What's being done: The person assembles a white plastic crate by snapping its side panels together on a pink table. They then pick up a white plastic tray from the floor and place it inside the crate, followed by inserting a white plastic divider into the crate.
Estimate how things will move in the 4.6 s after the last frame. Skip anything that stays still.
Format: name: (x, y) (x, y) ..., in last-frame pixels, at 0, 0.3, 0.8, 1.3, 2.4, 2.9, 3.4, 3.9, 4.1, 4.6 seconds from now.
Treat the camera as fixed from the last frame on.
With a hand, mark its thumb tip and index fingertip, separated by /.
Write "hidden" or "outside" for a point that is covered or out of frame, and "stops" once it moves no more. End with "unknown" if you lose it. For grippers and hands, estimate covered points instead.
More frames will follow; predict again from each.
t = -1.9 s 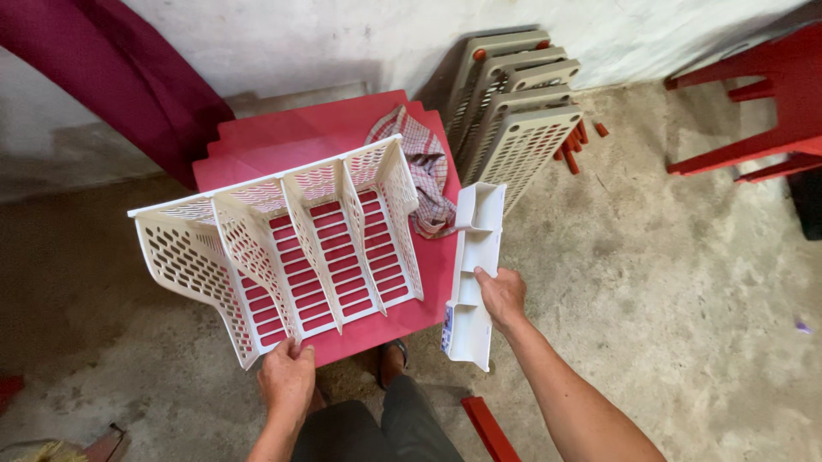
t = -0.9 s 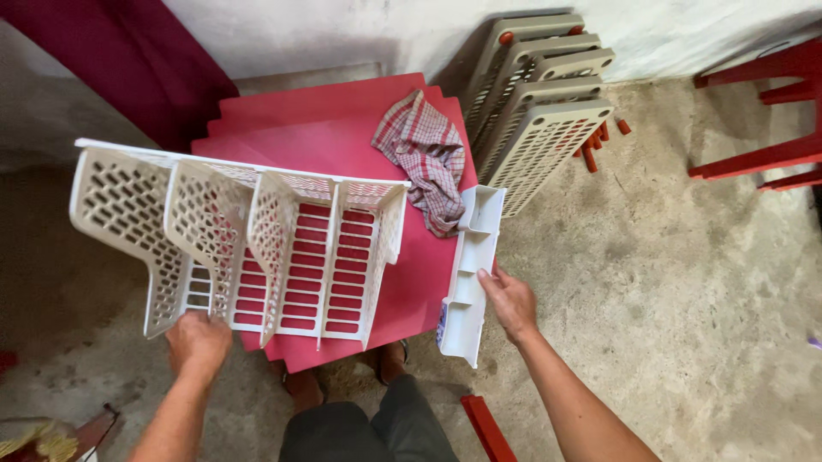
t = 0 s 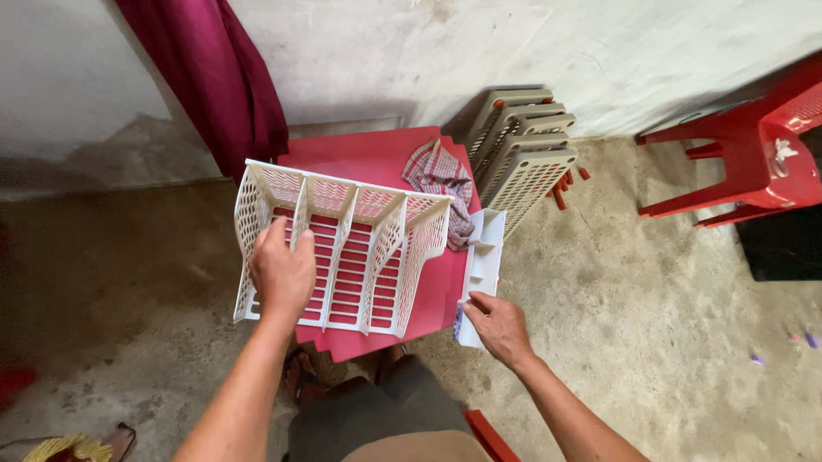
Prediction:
white perforated plastic crate with dividers: (340, 250) (352, 263) (344, 260) (355, 270) (343, 275) (359, 279) stops
narrow white plastic compartment tray: (480, 276) (493, 304) stops
left hand: (305, 235)/(283, 221) (302, 221)/(290, 215) (303, 214)/(270, 206) (332, 229)/(321, 222) (287, 236)/(281, 219) (297, 220)/(296, 222) (291, 218)/(276, 205) (338, 231)/(342, 234) (338, 231)/(342, 235) (334, 233)/(329, 225)
right hand: (465, 308)/(470, 295) (457, 293)/(460, 275) (363, 226)/(360, 209) (358, 218)/(364, 217) (350, 216)/(344, 208) (317, 214)/(320, 218) (339, 220)/(343, 202) (372, 222)/(371, 224) (372, 221)/(370, 223) (379, 226)/(376, 230)

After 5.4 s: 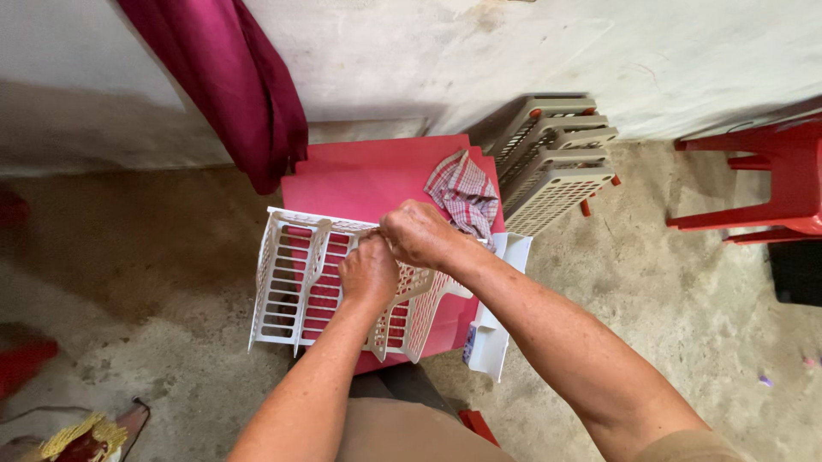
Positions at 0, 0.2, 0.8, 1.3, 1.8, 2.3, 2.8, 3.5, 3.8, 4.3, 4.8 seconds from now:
left hand: (379, 252)/(378, 244) (384, 263)/(375, 255) (432, 262)/(429, 260) (426, 257)/(424, 259) (480, 275)/(470, 269) (470, 273)/(466, 272) (374, 255)/(371, 256) (376, 255)/(375, 253) (375, 257)/(377, 265) (320, 247)/(324, 248) (324, 247)/(328, 242)
right hand: (396, 236)/(395, 237) (427, 245)/(436, 246) (446, 250)/(445, 248) (454, 250)/(450, 255) (473, 253)/(477, 254) (467, 253)/(467, 247) (416, 249)/(409, 248) (384, 245)/(389, 245) (384, 245)/(385, 243) (345, 236)/(342, 238) (350, 234)/(337, 238)

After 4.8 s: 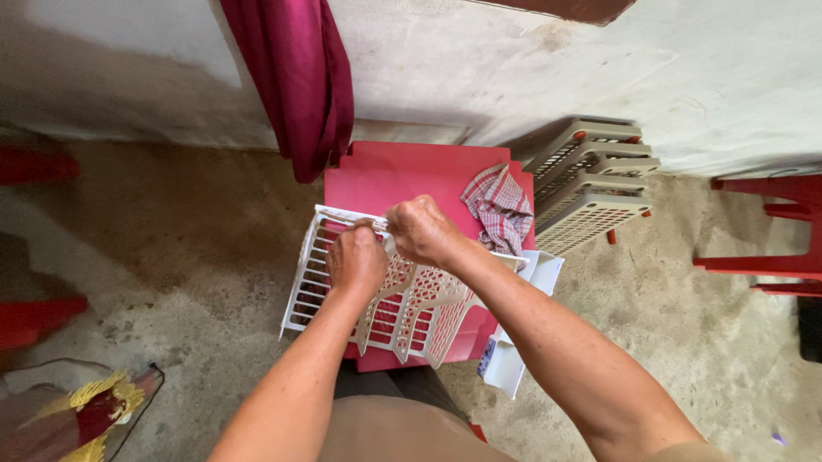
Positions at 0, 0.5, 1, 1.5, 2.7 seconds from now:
white perforated plastic crate with dividers: (389, 285) (394, 285) (389, 286) (395, 274) (431, 274)
left hand: (370, 238)/(373, 233) (321, 217)/(308, 206) (321, 219)/(320, 218) (321, 217)/(315, 216) (417, 242)/(414, 231)
right hand: (400, 228)/(387, 231) (355, 216)/(363, 222) (359, 218)/(361, 229) (392, 226)/(387, 217) (466, 225)/(472, 232)

